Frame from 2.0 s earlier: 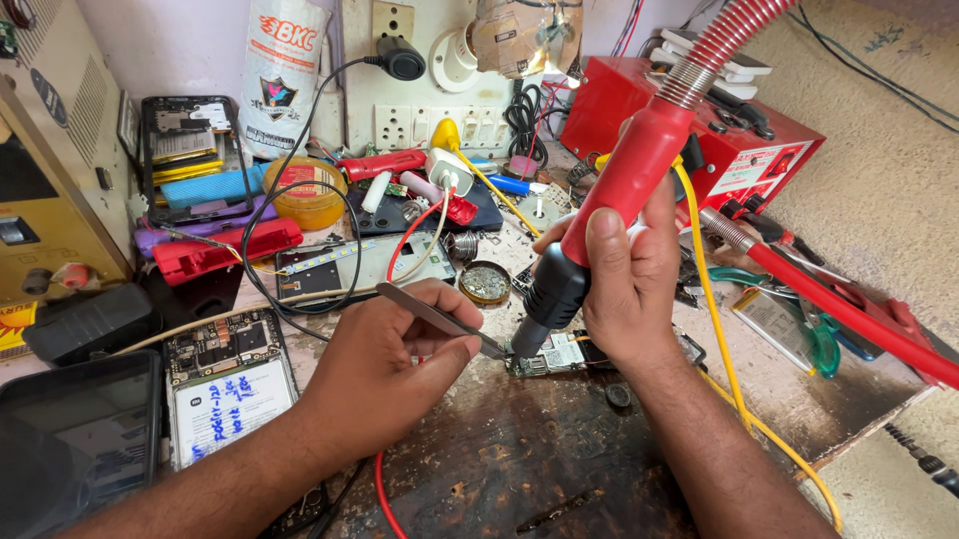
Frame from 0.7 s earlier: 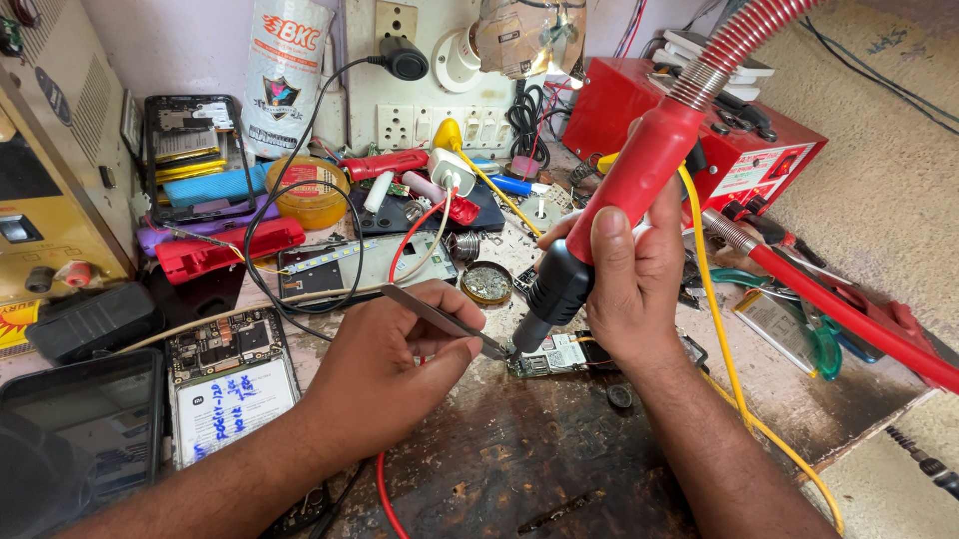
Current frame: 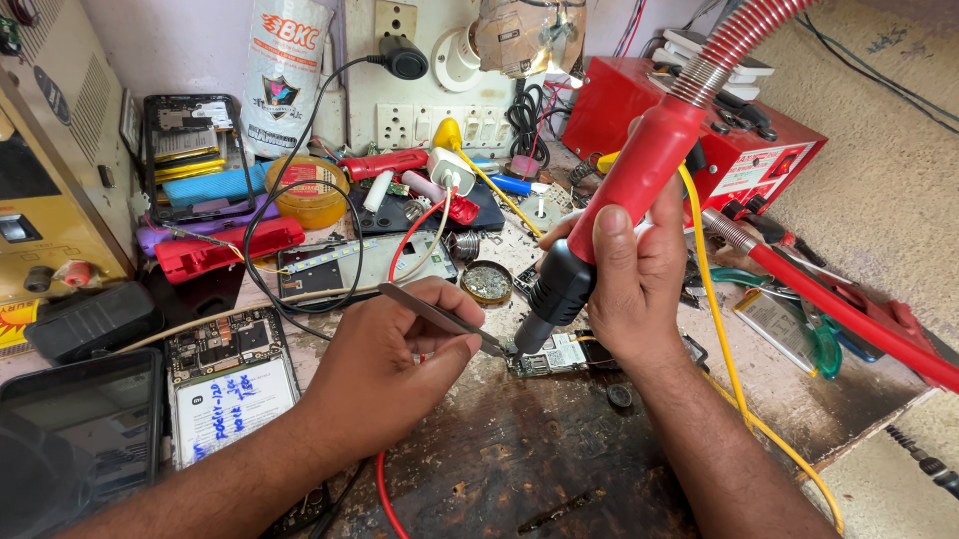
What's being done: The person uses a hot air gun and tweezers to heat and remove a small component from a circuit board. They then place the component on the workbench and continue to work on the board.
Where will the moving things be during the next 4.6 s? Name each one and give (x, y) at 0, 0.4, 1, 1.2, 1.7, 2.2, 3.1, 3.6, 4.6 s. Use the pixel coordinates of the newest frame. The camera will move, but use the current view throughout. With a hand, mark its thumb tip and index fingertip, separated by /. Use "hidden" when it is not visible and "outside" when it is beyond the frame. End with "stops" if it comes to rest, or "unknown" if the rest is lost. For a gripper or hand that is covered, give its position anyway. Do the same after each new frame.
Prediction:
left hand: (471, 347)/(470, 328) (474, 344)/(472, 327) (473, 347)/(472, 328) (472, 346)/(471, 328) (472, 346)/(472, 327) (473, 346)/(472, 327) (473, 343)/(472, 324) (476, 348)/(474, 334) (473, 324)/(460, 316)

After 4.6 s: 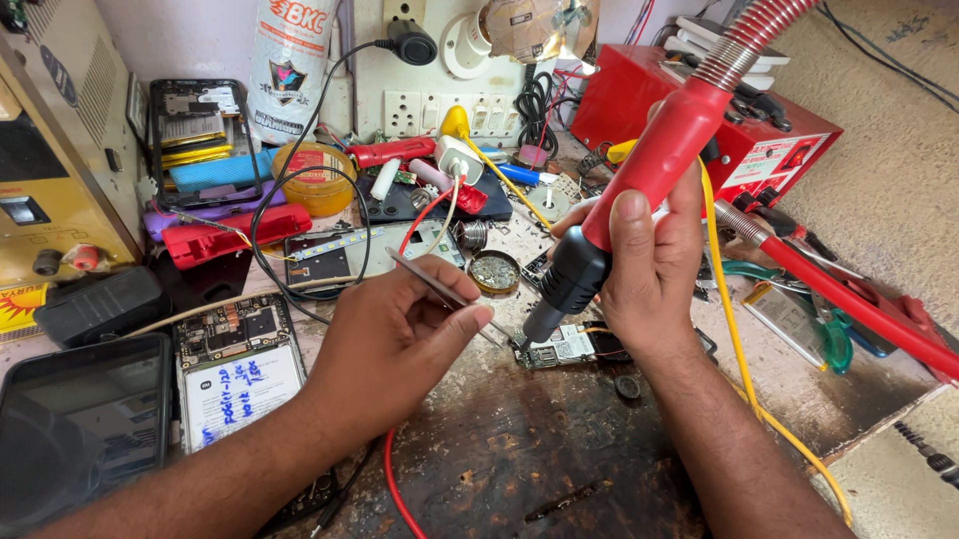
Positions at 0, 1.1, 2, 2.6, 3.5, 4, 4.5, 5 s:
metal tweezers: (453, 298) (456, 316) (450, 307) (454, 316) (460, 320) stops
left hand: (483, 314)/(469, 306) (495, 344)/(459, 325) (481, 337)/(462, 325) (486, 346)/(474, 329) (488, 354)/(477, 336) stops

